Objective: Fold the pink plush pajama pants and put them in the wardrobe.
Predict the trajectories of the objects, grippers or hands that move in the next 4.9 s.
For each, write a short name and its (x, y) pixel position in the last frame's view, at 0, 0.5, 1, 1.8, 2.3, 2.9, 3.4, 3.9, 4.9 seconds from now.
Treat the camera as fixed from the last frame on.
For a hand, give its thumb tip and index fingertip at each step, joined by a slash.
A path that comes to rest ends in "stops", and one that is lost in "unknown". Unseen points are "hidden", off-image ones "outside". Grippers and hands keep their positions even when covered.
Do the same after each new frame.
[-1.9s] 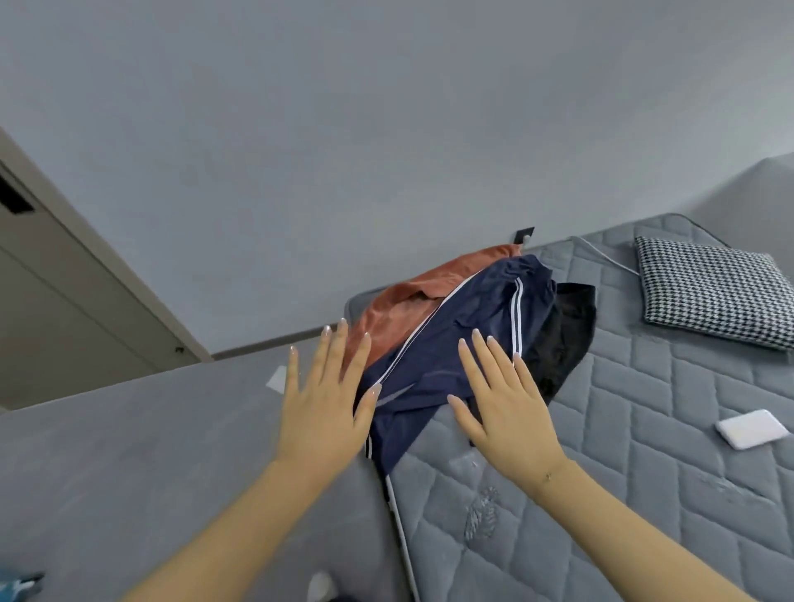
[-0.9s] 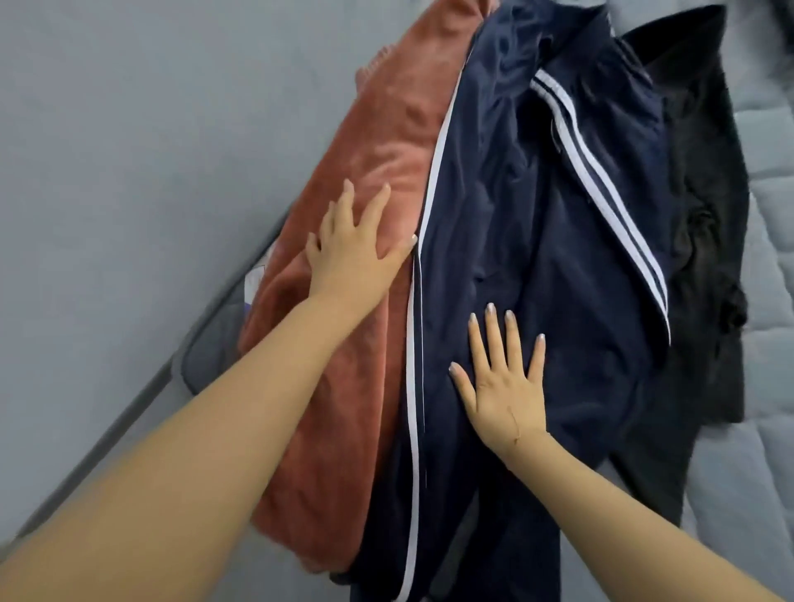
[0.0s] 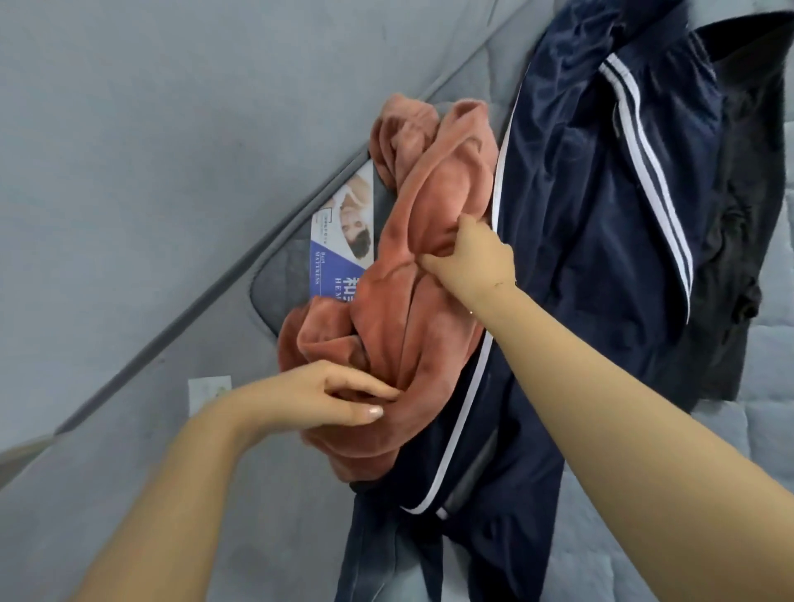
pink plush pajama pants: (403, 310) (464, 368) (468, 376) outside outside outside outside outside outside
left hand: (385, 417)/(408, 398) (454, 263)/(405, 250) (418, 292)/(397, 282) outside outside outside outside outside outside
right hand: (418, 253)/(452, 239) (530, 435)/(534, 402) (576, 258)/(540, 285) outside outside outside outside outside outside

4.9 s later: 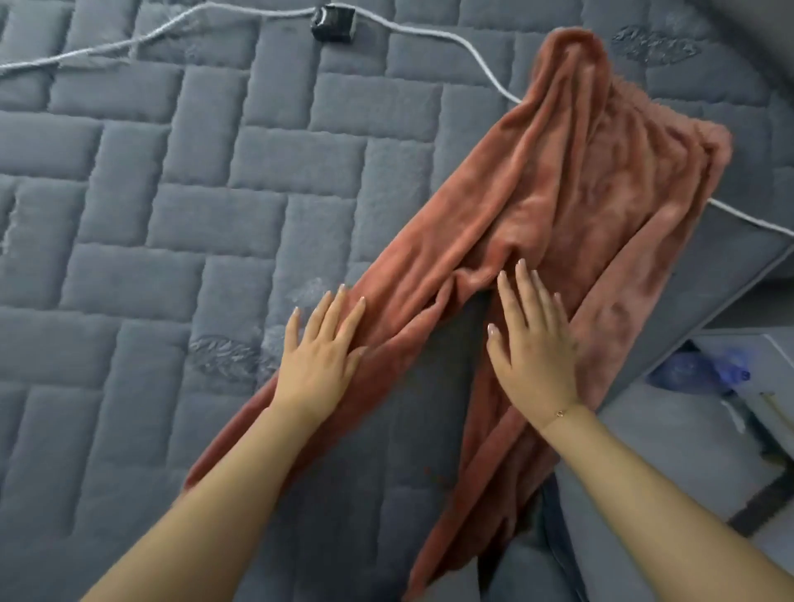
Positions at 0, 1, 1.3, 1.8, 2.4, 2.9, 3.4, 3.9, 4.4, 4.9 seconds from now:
pink plush pajama pants: (533, 242) (438, 280) (396, 293) (349, 299) (304, 338) (429, 336) (552, 298) (530, 250) (515, 251) (514, 260)
left hand: (362, 351)/(360, 305) (117, 435)/(87, 447) (155, 449)/(152, 460) (102, 438)/(101, 414) (90, 471)/(51, 462) (256, 549)/(229, 489) (537, 477)/(514, 416) (592, 360)/(563, 335) (616, 358)/(609, 347) (612, 356)/(608, 349)
right hand: (495, 329)/(506, 277) (307, 425)/(309, 420) (281, 406)/(294, 409) (231, 411)/(249, 421) (200, 457)/(239, 435) (395, 515)/(397, 491) (690, 484)/(704, 425) (707, 304)/(665, 267) (693, 244)/(648, 222) (697, 218)/(653, 207)

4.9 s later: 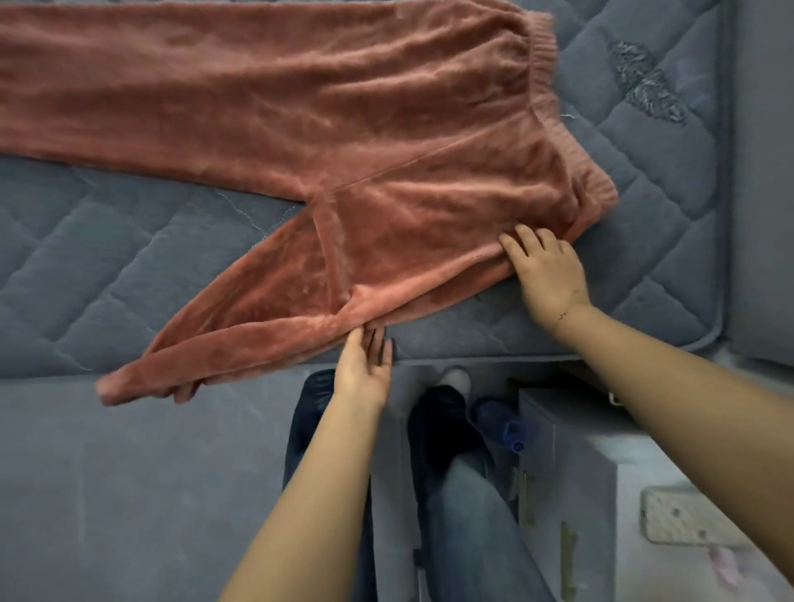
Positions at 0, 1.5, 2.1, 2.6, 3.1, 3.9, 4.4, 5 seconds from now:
pink plush pajama pants: (316, 168) (286, 103) (216, 96) (203, 112) (118, 80) outside (67, 80) (25, 58)
left hand: (362, 323)/(369, 318) (256, 30)/(256, 31) (302, 311)/(271, 310) (258, 340)/(264, 318) outside outside outside outside
right hand: (529, 264)/(507, 230) (460, 10)/outside (376, 286)/(358, 249) (359, 298)/(349, 270) (168, 212)/(149, 187) outside/(12, 132) outside outside

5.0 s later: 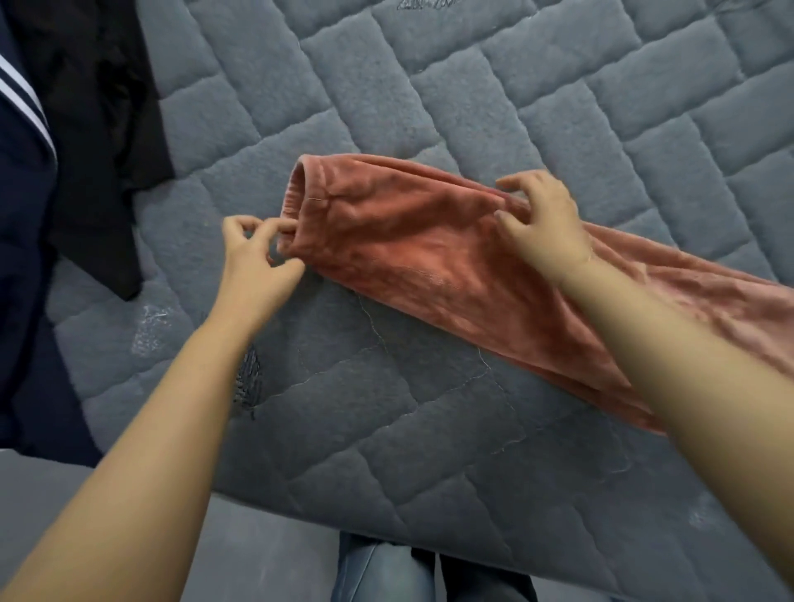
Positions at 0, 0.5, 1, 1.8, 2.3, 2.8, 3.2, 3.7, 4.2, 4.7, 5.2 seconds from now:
pink plush pajama pants: (558, 298) (588, 295) (583, 302) (569, 303) (559, 291) (594, 306) (642, 321) (663, 332) (693, 341) (707, 349) (706, 353)
left hand: (296, 260)/(304, 231) (299, 176)/(307, 162) (318, 175)/(296, 180) (303, 124)/(299, 137) (442, 230)/(445, 192) (453, 252)/(461, 211) (690, 373)/(696, 333) (712, 401)/(701, 334) (678, 412)/(621, 404) (741, 452)/(712, 450) (715, 445)/(713, 451)
right hand: (499, 214)/(499, 192) (519, 331)/(504, 326) (562, 338)/(547, 339) (566, 239)/(570, 241) (553, 253)/(560, 215) (649, 302)/(678, 265) outside outside outside/(793, 369) outside outside

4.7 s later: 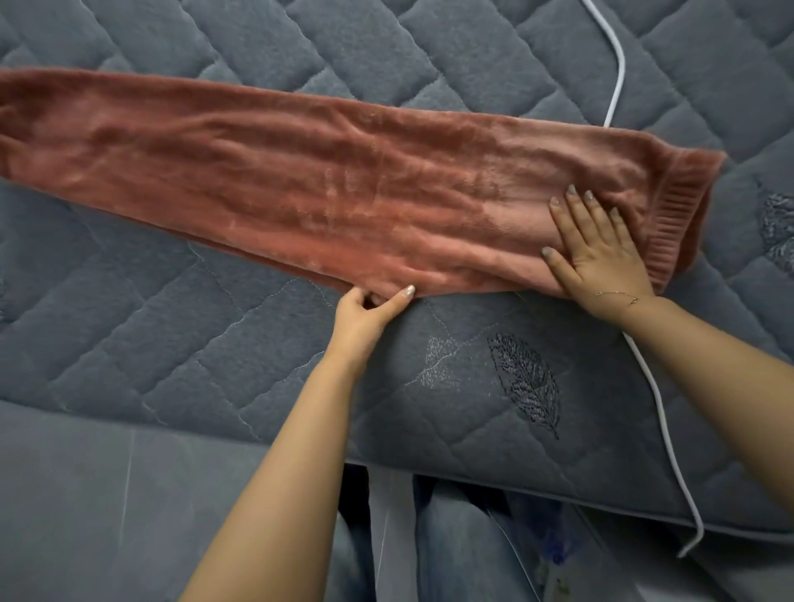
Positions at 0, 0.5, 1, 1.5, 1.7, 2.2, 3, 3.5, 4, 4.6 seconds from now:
pink plush pajama pants: (366, 192) (359, 195) (387, 173) (350, 149) (253, 147) (217, 149) (103, 131) (108, 130) (60, 124) (133, 149)
left hand: (414, 291)/(396, 296) (386, 288)/(391, 296) (414, 177)/(406, 192) (339, 163)/(382, 184) (273, 157)/(330, 173) (332, 173)/(282, 123) outside outside outside (172, 149)/(152, 97)
right hand: (547, 251)/(556, 203) (553, 252)/(559, 206) (584, 242)/(565, 245) (488, 158)/(493, 142) (330, 215)/(343, 174) (361, 254)/(339, 200) (197, 178)/(219, 140) (229, 211)/(201, 151) (192, 170)/(206, 135) (283, 130)/(250, 142)

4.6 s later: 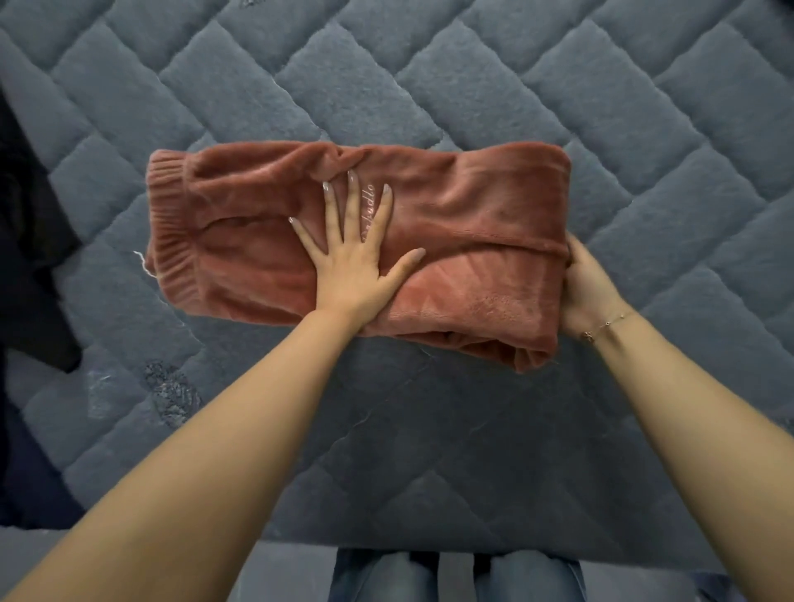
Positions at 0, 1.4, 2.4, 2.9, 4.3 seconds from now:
pink plush pajama pants: (366, 248) (236, 219) (294, 319) (375, 376) (370, 388)
left hand: (419, 248)/(386, 189) (221, 226)/(175, 179) (290, 434)/(265, 428) (337, 489)/(345, 489) (233, 376)/(218, 374)
right hand: (551, 218)/(506, 232) (238, 188)/(232, 139) (362, 320)/(365, 316) (479, 421)/(494, 399) (440, 292)/(434, 300)

